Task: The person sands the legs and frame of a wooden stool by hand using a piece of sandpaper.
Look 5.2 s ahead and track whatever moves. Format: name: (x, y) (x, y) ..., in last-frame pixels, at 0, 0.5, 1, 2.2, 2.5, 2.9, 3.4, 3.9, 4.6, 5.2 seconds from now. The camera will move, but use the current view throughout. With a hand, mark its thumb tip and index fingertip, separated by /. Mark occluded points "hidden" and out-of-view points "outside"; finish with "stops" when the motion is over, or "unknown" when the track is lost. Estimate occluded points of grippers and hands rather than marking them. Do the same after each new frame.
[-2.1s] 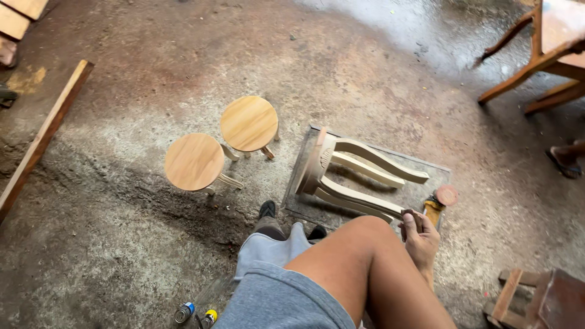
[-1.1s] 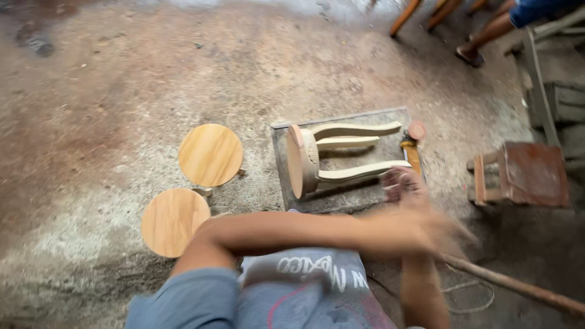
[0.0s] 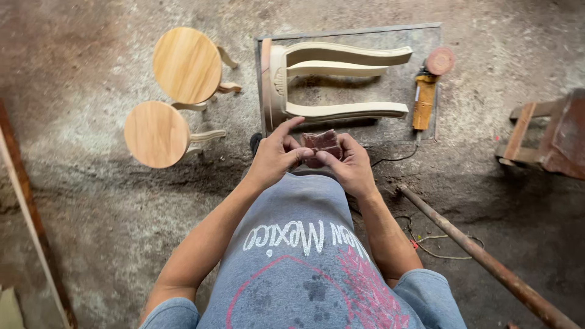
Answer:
folded piece of sandpaper: (321, 146) (317, 163) (308, 162) (300, 114) (296, 121) (289, 101) (293, 92) (284, 125) (276, 132) (283, 91)
left hand: (306, 150)/(302, 127) (308, 164)/(305, 153) (292, 153)/(294, 157) (277, 86)/(276, 81) unknown
right hand: (319, 154)/(321, 145) (320, 160)/(320, 151) (308, 168)/(300, 156) (292, 116)/(295, 104) (290, 127)/(291, 109) (286, 111)/(285, 93) (284, 104)/(284, 89) (282, 134)/(276, 118) (279, 142)/(278, 123) (281, 101)/(283, 94)

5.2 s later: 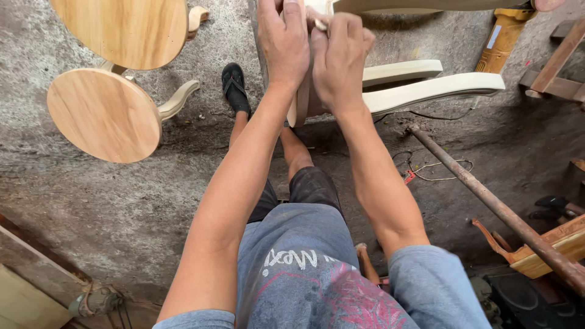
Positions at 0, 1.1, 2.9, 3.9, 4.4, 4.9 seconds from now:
folded piece of sandpaper: (322, 25) (329, 111) (345, 126) (313, 90) (361, 111) hidden
right hand: (317, 46)/(322, 31) (327, 125)/(335, 104) (334, 129)/(351, 112) (302, 103)/(312, 84) (354, 131)/(368, 101) (277, 38)/outside

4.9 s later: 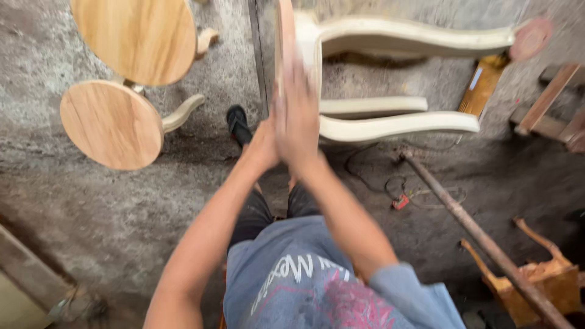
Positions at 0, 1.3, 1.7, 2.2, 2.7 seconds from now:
folded piece of sandpaper: hidden (339, 138) (332, 114) (324, 83) (303, 142)
left hand: (295, 130)/(271, 84) (308, 61)/(289, 22) (307, 31)/outside (304, 43)/(296, 9) (304, 29)/(296, 26)
right hand: (282, 97)/(291, 66) (332, 148)/(340, 124) (330, 111)/(339, 87) (323, 91)/(330, 74) (305, 152)/(307, 135)

